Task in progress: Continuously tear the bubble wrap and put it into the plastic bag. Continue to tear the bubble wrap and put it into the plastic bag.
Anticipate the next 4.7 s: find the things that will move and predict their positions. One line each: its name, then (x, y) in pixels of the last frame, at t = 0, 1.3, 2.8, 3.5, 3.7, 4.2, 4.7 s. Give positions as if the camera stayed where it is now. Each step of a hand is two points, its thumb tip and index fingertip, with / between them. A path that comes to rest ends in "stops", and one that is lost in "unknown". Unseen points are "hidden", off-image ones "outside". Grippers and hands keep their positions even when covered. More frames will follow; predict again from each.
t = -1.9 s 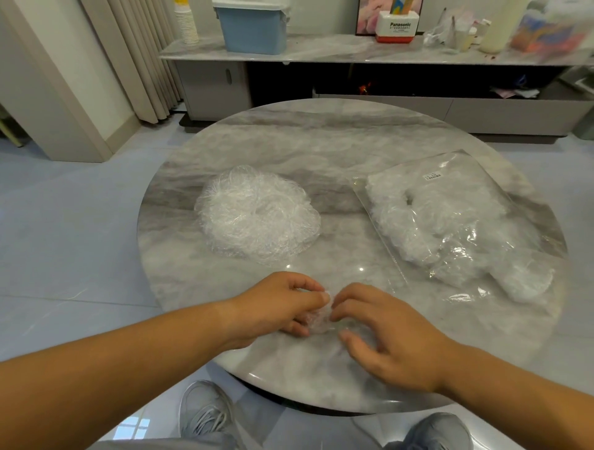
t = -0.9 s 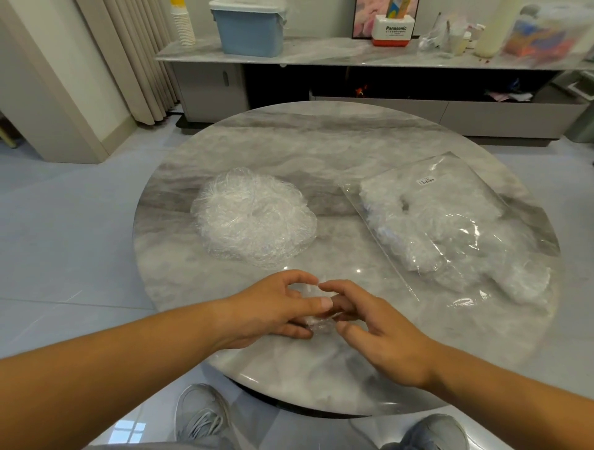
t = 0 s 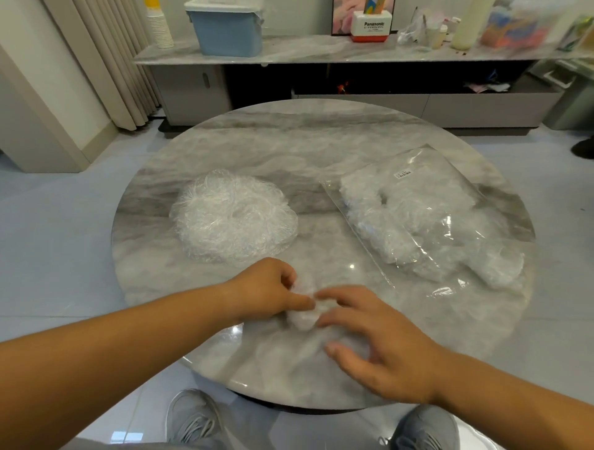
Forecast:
clear plastic wrap piece: (306, 309) (498, 256) hidden hidden hidden hidden hidden
clear plastic wrap piece: hidden hidden hidden hidden hidden (231, 225) (299, 295)
clear plastic bag with label: (422, 219) (438, 212) (409, 216) (411, 207) stops
left hand: (318, 305)/(291, 298) (496, 294)/(479, 230) (464, 294)/(458, 238) (339, 264)/(333, 229) (264, 256)/(257, 238) (241, 247)/(238, 227) (292, 358)/(305, 306)
right hand: (324, 342)/(313, 324) (583, 239)/(489, 246) (543, 187)/(461, 202) (391, 228)/(376, 245) (316, 277)/(305, 260) (328, 241)/(325, 253) (322, 316)/(321, 306)

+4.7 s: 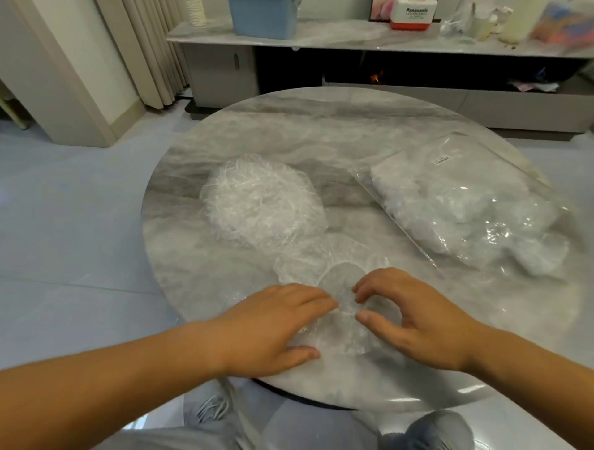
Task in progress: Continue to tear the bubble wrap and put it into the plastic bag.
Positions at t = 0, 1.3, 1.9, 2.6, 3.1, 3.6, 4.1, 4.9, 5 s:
clear plastic wrap piece: (332, 289) (346, 281) (340, 285) (342, 287) (339, 297) (331, 292) (319, 298) (334, 307) (341, 307)
left hand: (321, 353)/(336, 302) (334, 325)/(334, 316) (319, 287)/(316, 253) (326, 283)/(315, 226) (324, 252)/(315, 272) (317, 279)/(293, 279) (323, 297)/(300, 263) (344, 281)/(332, 290) (344, 275)/(343, 292)
right hand: (358, 314)/(353, 303) (363, 312)/(367, 317) (360, 294)/(371, 282) (367, 263)/(373, 251) (382, 255)/(373, 279) (370, 290)/(382, 318) (339, 321)/(332, 298) (332, 352)/(321, 323) (340, 358)/(325, 331)

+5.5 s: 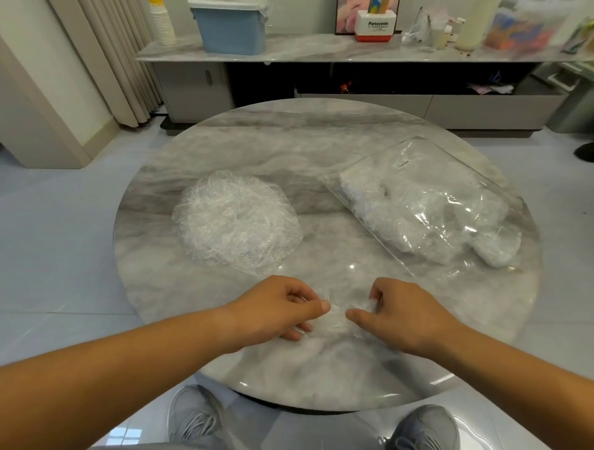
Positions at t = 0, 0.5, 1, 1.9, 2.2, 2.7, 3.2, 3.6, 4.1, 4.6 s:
clear plastic wrap piece: (332, 320) (320, 297) (306, 307) (317, 303) (354, 274) (553, 239) (499, 268) (506, 245) (456, 226) hidden
clear plastic bag with label: (423, 206) (423, 206) (423, 206) (423, 206) (423, 206) (431, 200) (423, 205) (424, 205) (420, 202) (403, 205)
left hand: (331, 304)/(323, 306) (334, 333)/(331, 303) (313, 300)/(310, 267) (319, 307)/(301, 299) (358, 267)/(344, 265) (471, 243)/(465, 232) (468, 291)/(461, 254) (465, 286)/(456, 224) (471, 279)/(451, 223) (462, 278)/(449, 229)
right hand: (345, 309)/(371, 304) (322, 310)/(313, 290) (313, 357)/(298, 313) (335, 328)/(319, 307) (383, 277)/(356, 274) outside/(547, 236) (540, 226)/(490, 266) (573, 223)/(502, 238) (521, 201)/(447, 209) (509, 163)/(432, 183)

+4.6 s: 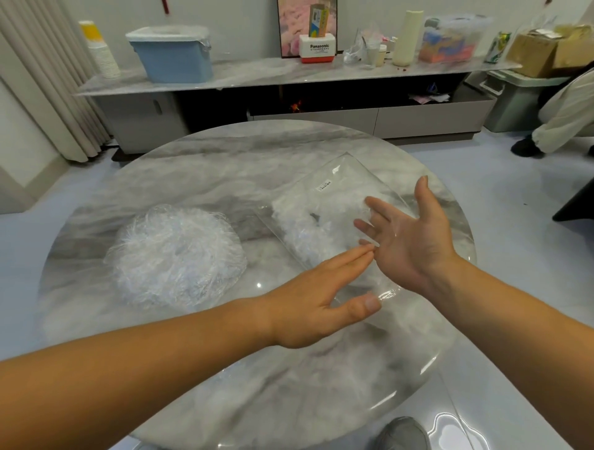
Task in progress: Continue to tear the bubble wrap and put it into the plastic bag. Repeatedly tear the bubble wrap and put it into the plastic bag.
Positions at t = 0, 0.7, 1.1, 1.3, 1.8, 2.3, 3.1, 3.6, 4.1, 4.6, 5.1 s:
clear plastic wrap piece: hidden hidden hidden hidden hidden hidden (186, 287) (208, 351) (211, 345) (209, 337) (214, 342)
left hand: (378, 299)/(372, 247) (371, 310)/(366, 254) (363, 312)/(359, 255) (357, 317)/(358, 260) (354, 324)/(354, 264) (327, 320)/(332, 265) (188, 329)/(202, 307) (205, 409)/(207, 381) (209, 411)/(213, 396) (204, 358)/(202, 362) (202, 342)/(194, 337)
right hand: (418, 178)/(360, 199) (433, 204)/(383, 223) (406, 184)/(359, 209) (420, 203)/(380, 222) (417, 200)/(370, 224) (385, 226)/(362, 251) (239, 282)/(239, 289) (232, 387)/(242, 380) (228, 381)/(241, 370) (221, 389)/(232, 357) (235, 326)/(240, 339)

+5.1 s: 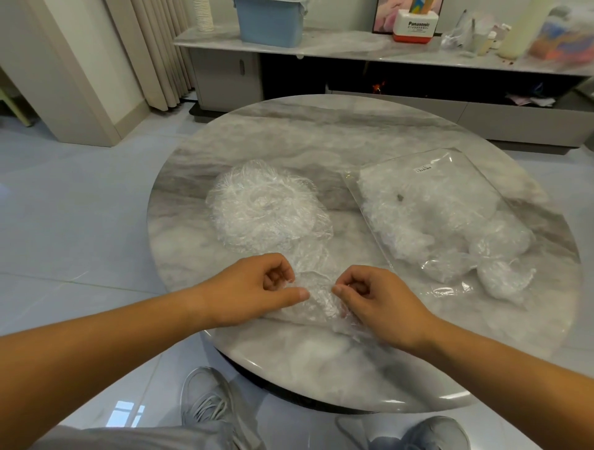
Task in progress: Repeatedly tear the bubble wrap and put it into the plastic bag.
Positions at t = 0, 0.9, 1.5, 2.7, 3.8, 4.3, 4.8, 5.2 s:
clear plastic wrap piece: (314, 295) (308, 296) (312, 309) (296, 302) (329, 309) (315, 299) (314, 301) (312, 306)
left hand: (309, 292)/(294, 287) (300, 276)/(282, 231) (297, 246)/(299, 280) (299, 293)/(272, 287) (327, 293)/(321, 289) (304, 280)/(321, 281) (322, 268)/(310, 260) (320, 298)/(308, 290)
right hand: (333, 286)/(337, 299) (324, 263)/(342, 242) (348, 234)/(336, 239) (312, 334)/(298, 303) (340, 302)/(359, 304) (323, 325)/(305, 306) (320, 338)/(307, 318) (329, 355)/(308, 325)

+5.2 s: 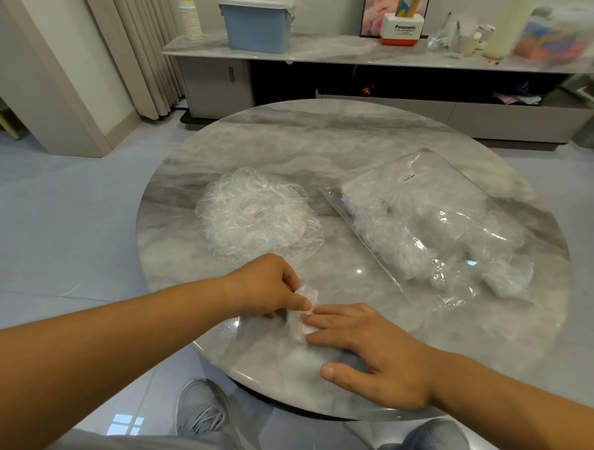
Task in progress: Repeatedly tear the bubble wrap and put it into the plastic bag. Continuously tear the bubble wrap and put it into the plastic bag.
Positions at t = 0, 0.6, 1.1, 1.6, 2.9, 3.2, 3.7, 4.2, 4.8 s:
clear plastic wrap piece: (303, 315) (408, 267) (504, 304) (485, 279) hidden hidden hidden hidden hidden
left hand: (311, 306)/(300, 298) (388, 249)/(380, 262) (481, 318)/(461, 288) (476, 321)/(458, 257) (441, 331)/(436, 269) (440, 335)/(436, 270) (433, 340)/(444, 281) (288, 243)/(275, 236) (278, 250)/(272, 244)
right hand: (320, 365)/(299, 334) (451, 241)/(411, 267) (572, 264)/(491, 300) (549, 256)/(462, 256) (524, 238)/(460, 250) (497, 211)/(426, 236) (522, 255)/(470, 276) (356, 279)/(332, 295) (354, 264)/(351, 288)

